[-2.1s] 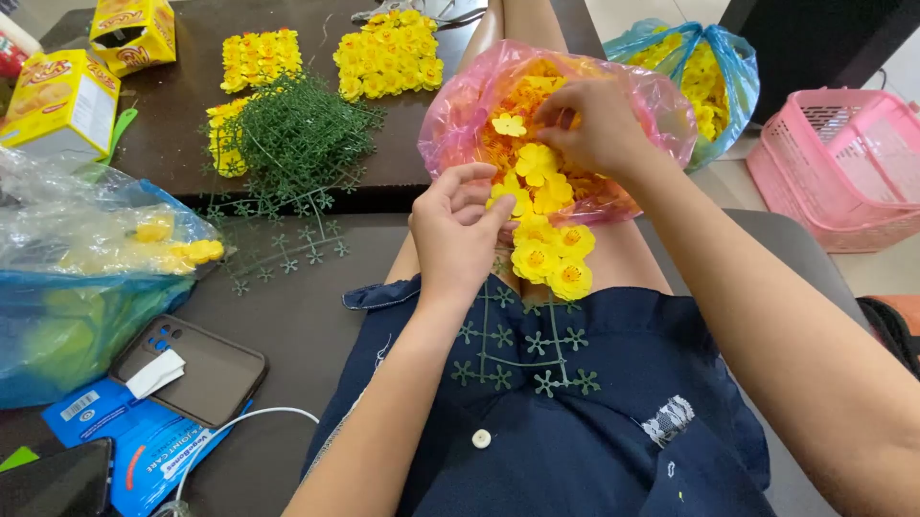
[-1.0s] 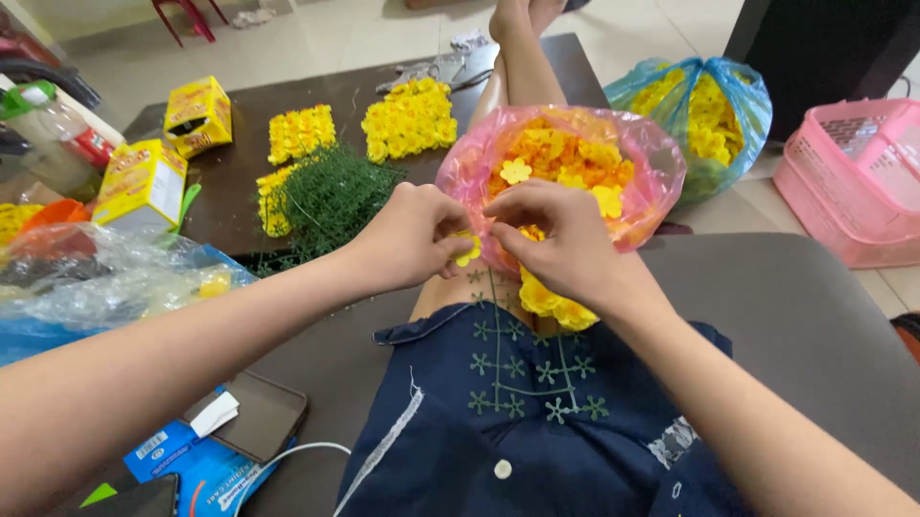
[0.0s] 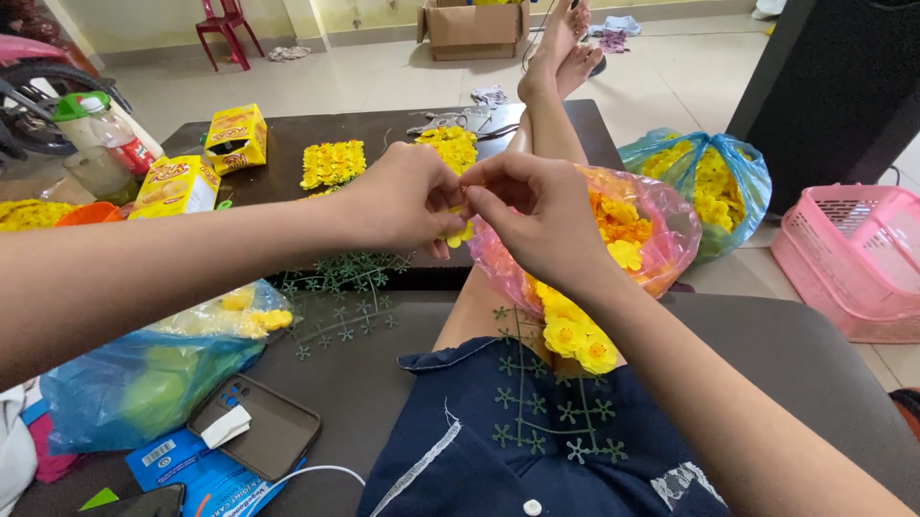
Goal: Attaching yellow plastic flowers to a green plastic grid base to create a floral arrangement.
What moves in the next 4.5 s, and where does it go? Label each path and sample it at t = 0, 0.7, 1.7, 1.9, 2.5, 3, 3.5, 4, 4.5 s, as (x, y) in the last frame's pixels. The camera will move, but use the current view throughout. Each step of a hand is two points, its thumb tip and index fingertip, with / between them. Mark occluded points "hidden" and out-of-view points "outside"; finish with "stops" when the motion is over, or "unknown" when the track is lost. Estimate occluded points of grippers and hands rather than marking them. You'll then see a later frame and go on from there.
yellow plastic flower: (460, 230) (471, 237) (541, 276) (544, 278) (556, 294) (575, 283) (629, 280) (628, 255) (611, 206)
yellow petal layer: hidden hidden hidden hidden hidden hidden hidden (559, 229) (533, 202)
left hand: (461, 227)/(465, 221) (471, 233)/(475, 233) (536, 267)/(540, 258) (544, 264)/(544, 255) (549, 276)/(557, 266) (563, 266)/(564, 268) (576, 255)/(553, 232) (568, 230)/(575, 234) (544, 204)/(531, 195)
right hand: (466, 190)/(455, 171) (478, 198)/(468, 185) (554, 276)/(554, 260) (547, 284)/(550, 270) (553, 283)/(561, 280) (558, 279)/(560, 267) (632, 274)/(618, 263) (619, 257)/(613, 250) (585, 205)/(596, 190)

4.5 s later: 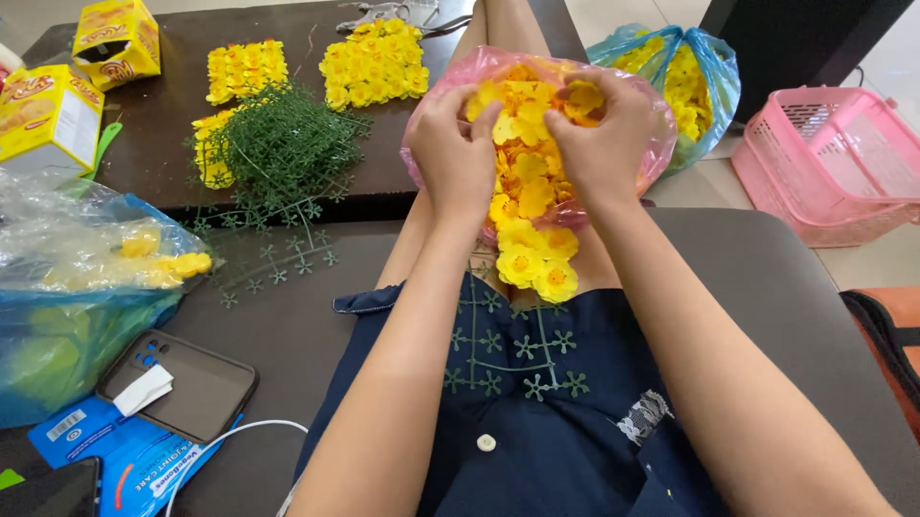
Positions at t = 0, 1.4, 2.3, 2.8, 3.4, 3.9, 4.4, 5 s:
yellow plastic flower: (582, 101) (594, 146) (582, 146) (573, 147) (604, 132) (523, 177) (565, 165) (566, 165)
yellow petal layer: (484, 101) (534, 151) (537, 169) (528, 173) (491, 178) (481, 182) (512, 162) (502, 174)
left hand: (499, 102)/(482, 90) (530, 154)/(527, 129) (537, 146)/(536, 174) (524, 157)/(529, 175) (482, 175)/(503, 161) (479, 154)/(481, 167) (506, 152)/(490, 144) (495, 142)/(493, 133)
right hand: (550, 101)/(564, 79) (551, 146)/(571, 122) (547, 130)/(551, 130) (534, 133)/(543, 130) (568, 138)/(586, 123) (478, 204)/(488, 156) (513, 168)/(542, 148) (515, 162)/(543, 148)

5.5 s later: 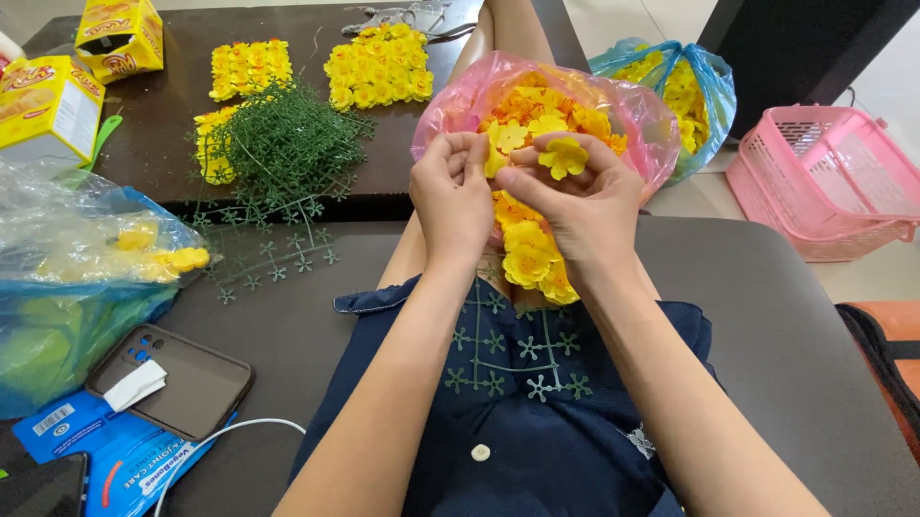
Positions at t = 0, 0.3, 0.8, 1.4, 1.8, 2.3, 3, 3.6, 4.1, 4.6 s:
yellow plastic flower: (562, 157) (564, 167) (600, 163) (570, 144) (516, 167) (524, 171) (534, 169) (616, 161) (603, 166) (575, 171)
yellow petal layer: (496, 158) (502, 171) (469, 165) (498, 176) (496, 159) hidden hidden hidden hidden hidden
left hand: (477, 137)/(484, 140) (501, 172)/(517, 163) (459, 155)/(464, 171) (489, 172)/(475, 156) (492, 151)/(490, 138) (512, 155)/(516, 141) (520, 161)/(529, 148) (534, 149)/(529, 153) (564, 140)/(567, 139) (566, 151)/(566, 145)
right hand: (496, 172)/(535, 140) (505, 182)/(541, 144) (551, 173)/(585, 147) (561, 144)/(550, 123) (519, 176)/(518, 152) (514, 180)/(522, 177) (527, 169)/(550, 163) (615, 162)/(620, 138) (606, 169)/(619, 143) (572, 170)/(580, 153)

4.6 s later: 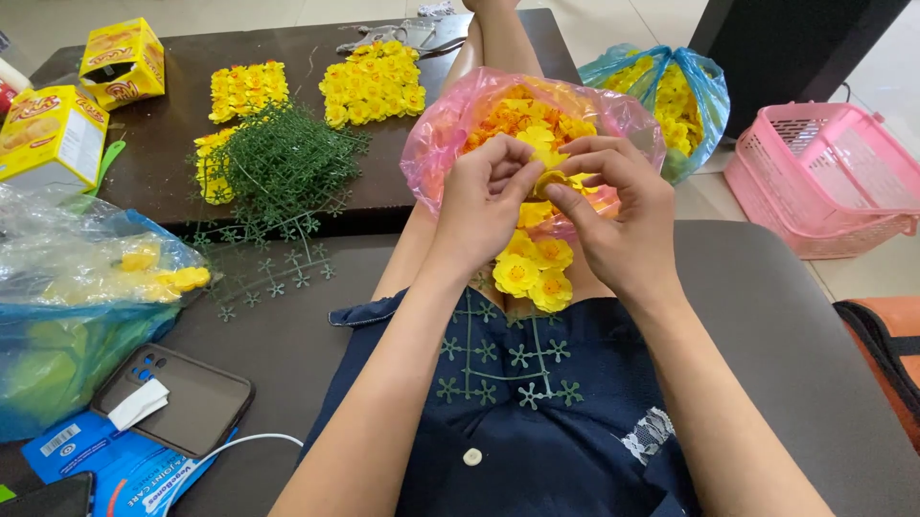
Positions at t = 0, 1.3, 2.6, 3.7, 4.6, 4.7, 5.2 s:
green plastic grid with yellow flowers: (503, 327) (503, 327) (507, 325) (512, 310) stops
yellow plastic flower: (551, 182) (556, 184) (528, 285) (530, 279) (524, 277) (525, 277) (519, 282)
left hand: (542, 163)/(542, 157) (551, 180)/(552, 172) (520, 315)/(511, 292) (507, 275)/(517, 258) (506, 270)/(514, 257) (509, 267)/(514, 256) (500, 270)/(508, 264)
right hand: (547, 182)/(554, 165) (558, 186)/(577, 174) (521, 296)/(527, 262) (525, 282)/(534, 275) (519, 278)/(529, 270) stops

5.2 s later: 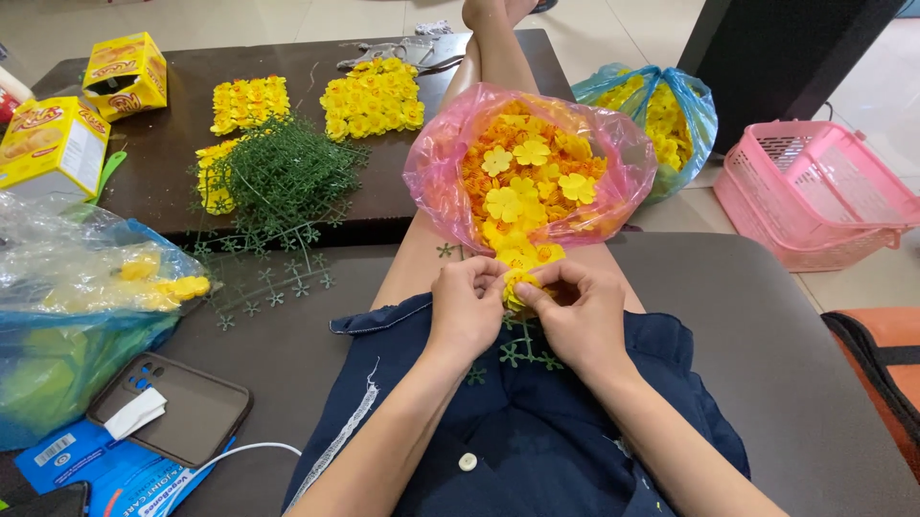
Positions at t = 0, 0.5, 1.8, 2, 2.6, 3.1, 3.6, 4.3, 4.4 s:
green plastic grid with yellow flowers: (509, 313) (504, 307) (506, 325) (506, 327) (505, 329) (504, 332) (489, 322) stops
yellow plastic flower: (517, 289) (514, 278) (524, 293) (524, 297) (523, 296) (525, 301) (506, 310) stops
left hand: (500, 277)/(507, 271) (505, 270)/(511, 265) (503, 287)/(517, 282) (505, 287)/(519, 285) (505, 287)/(518, 284) (522, 290)/(518, 287) (502, 144)/(492, 143) (499, 158)/(475, 134) (509, 163)/(474, 147)
right hand: (516, 289)/(527, 281) (507, 279)/(520, 272) (530, 256)/(534, 265) (554, 225)/(556, 232) (473, 198)/(462, 184) (501, 158)/(494, 140) (557, 146)/(556, 139) (563, 145)/(556, 141) (544, 158)/(542, 147)

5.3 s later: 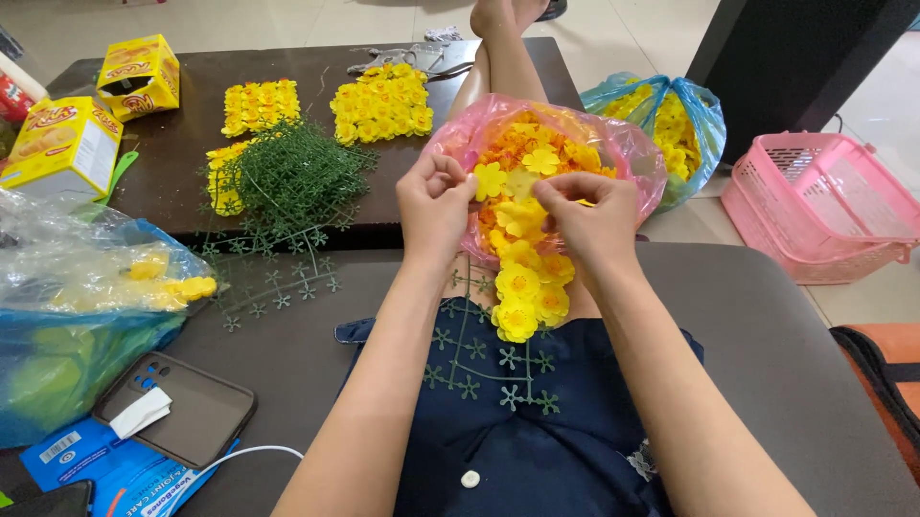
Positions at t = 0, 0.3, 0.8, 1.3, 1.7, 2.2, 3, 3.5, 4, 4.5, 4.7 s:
pale yellow petal layer: (489, 180) (502, 176) (487, 176) (516, 178) (522, 183) (539, 190) (598, 187) (598, 191) (571, 192) (564, 194) (562, 196)
yellow five-petal piece: (523, 182) (536, 168) (529, 178) hidden hidden hidden hidden hidden hidden hidden hidden
yellow petal stack: hidden hidden hidden hidden hidden (517, 241) (517, 241) (511, 215) (533, 189) (523, 192) (524, 198)
left hand: (472, 180)/(467, 176) (486, 189)/(495, 160) (484, 174)/(475, 165) (508, 172)/(508, 162) (518, 180)/(527, 165) (521, 197)/(516, 164) (451, 178)/(445, 166) (483, 229)/(493, 216) (528, 199)/(507, 175) (510, 194)/(506, 175) (503, 186)/(511, 178)
right hand: (537, 179)/(538, 183) (545, 156)/(550, 150) (519, 200)/(523, 181) (504, 194)/(510, 194) (516, 186)/(523, 196) (510, 181)/(517, 172) (572, 177)/(564, 171) (598, 169)/(583, 177) (533, 200)/(552, 173) (527, 206)/(547, 173) (525, 205)/(545, 175)

